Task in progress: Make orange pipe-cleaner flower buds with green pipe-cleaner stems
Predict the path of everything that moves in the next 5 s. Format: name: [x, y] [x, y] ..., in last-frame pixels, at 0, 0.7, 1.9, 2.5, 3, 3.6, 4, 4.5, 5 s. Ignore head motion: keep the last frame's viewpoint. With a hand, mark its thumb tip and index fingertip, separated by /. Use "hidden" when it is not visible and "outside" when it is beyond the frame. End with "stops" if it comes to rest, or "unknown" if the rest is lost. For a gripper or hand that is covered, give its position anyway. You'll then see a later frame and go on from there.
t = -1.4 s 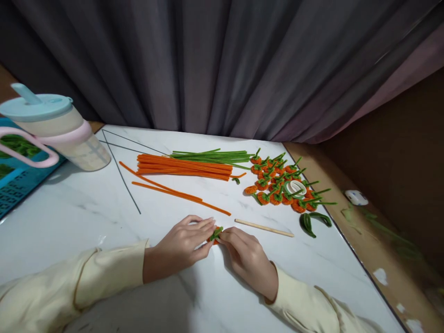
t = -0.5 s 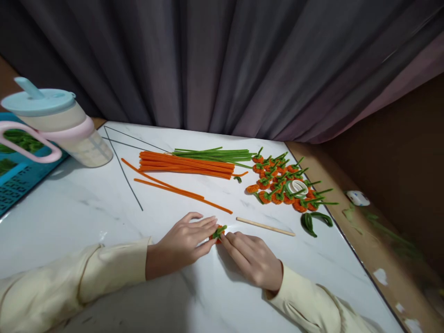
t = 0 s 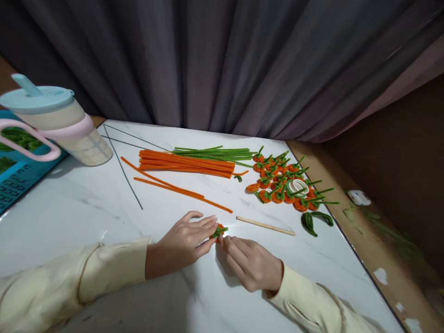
left hand: [212, 237]/[223, 230] [214, 237]/[221, 231] [220, 244]/[228, 222] [217, 245]/[228, 231] [221, 245]/[228, 224] [222, 234]/[227, 227] [222, 232]/[227, 224] [222, 229]/[225, 217] [224, 233]/[226, 226]
right hand: [231, 257]/[220, 251] [228, 243]/[222, 240] [230, 240]/[224, 240] [228, 244]/[222, 249] [230, 242]/[224, 241] [231, 241]/[227, 240] [233, 240]/[226, 241] [229, 237]/[229, 236] [242, 232]/[236, 232]

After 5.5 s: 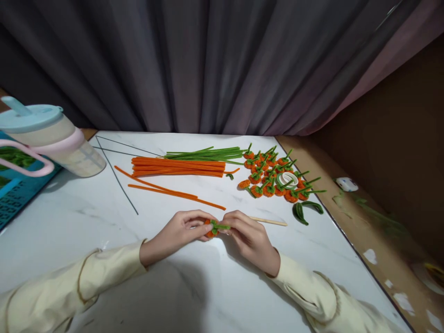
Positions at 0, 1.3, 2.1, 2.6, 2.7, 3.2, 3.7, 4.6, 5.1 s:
orange pipe-cleaner flower bud with green stem: [212, 228] [216, 234] [217, 236] [216, 228] [217, 228] [215, 237] [215, 236] [213, 232] [217, 237]
left hand: [214, 226]/[218, 223] [220, 219]/[212, 238] [219, 225]/[213, 239] [224, 236]/[213, 235] [226, 250]/[216, 223] [224, 248]/[230, 230] [226, 246]/[228, 231] [220, 218]/[211, 238] [213, 229]/[210, 245]
right hand: [228, 228]/[216, 229] [225, 244]/[217, 233] [231, 238]/[222, 236] [230, 235]/[222, 235] [230, 233]/[223, 234] [234, 242]/[222, 242] [236, 242]/[222, 243] [217, 231]/[223, 244] [220, 229]/[221, 249]

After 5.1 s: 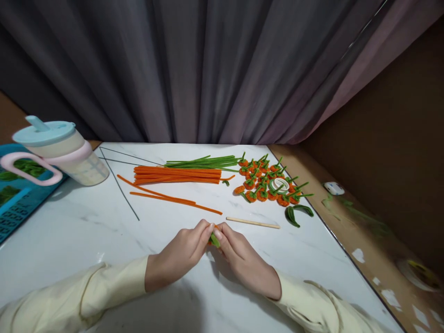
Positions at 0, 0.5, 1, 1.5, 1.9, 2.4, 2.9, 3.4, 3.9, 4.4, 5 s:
orange pipe-cleaner flower bud with green stem: [214, 237] [213, 232] [219, 247] [221, 244] [222, 253] [225, 249] [227, 255] [224, 253] [224, 255] [217, 233] [214, 223]
left hand: [210, 230]/[207, 245] [211, 226]/[202, 242] [223, 233]/[211, 251] [222, 239]/[224, 242] [225, 250]/[214, 264] [223, 242]/[221, 260] [226, 253]/[215, 259] [224, 251]/[224, 260] [225, 249]/[216, 271] [215, 227]/[216, 238] [212, 225]/[212, 217]
right hand: [216, 228]/[217, 247] [210, 242]/[211, 226] [204, 275]/[209, 227] [200, 266]/[206, 210] [201, 262]/[196, 225] [212, 244]/[200, 222] [213, 244]/[199, 228] [201, 262]/[196, 224] [206, 258]/[198, 226] [211, 242]/[210, 220] [216, 231]/[210, 215]

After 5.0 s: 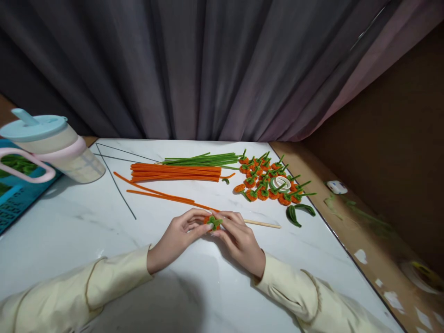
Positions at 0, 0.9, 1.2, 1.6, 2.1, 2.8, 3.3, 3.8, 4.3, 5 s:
orange pipe-cleaner flower bud with green stem: [214, 223] [208, 226] [207, 231] [209, 228] [208, 228] [208, 228] [208, 230] [208, 232] [209, 240] [208, 228]
left hand: [211, 225]/[212, 217] [208, 218]/[208, 220] [209, 218]/[208, 224] [212, 235]/[211, 225] [209, 235]/[209, 225] [210, 235]/[213, 221] [208, 240]/[218, 218] [210, 237]/[216, 222] [210, 244]/[216, 233] [213, 237]/[211, 219]
right hand: [216, 232]/[209, 215] [221, 227]/[216, 223] [217, 235]/[212, 225] [219, 233]/[215, 227] [221, 234]/[217, 231] [219, 234]/[214, 234] [217, 234]/[215, 233] [213, 234]/[213, 232] [211, 238]/[214, 244] [228, 241]/[229, 231]

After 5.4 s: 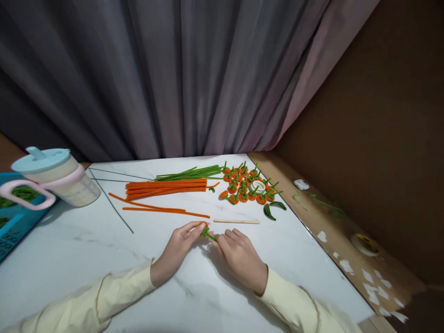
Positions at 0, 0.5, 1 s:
orange pipe-cleaner flower bud with green stem: [205, 229] [244, 217] [254, 219]
left hand: [207, 224]/[209, 226] [208, 234]/[210, 260] [209, 247]/[193, 271]
right hand: [214, 241]/[215, 248] [248, 206]/[250, 223] [287, 223]/[287, 227]

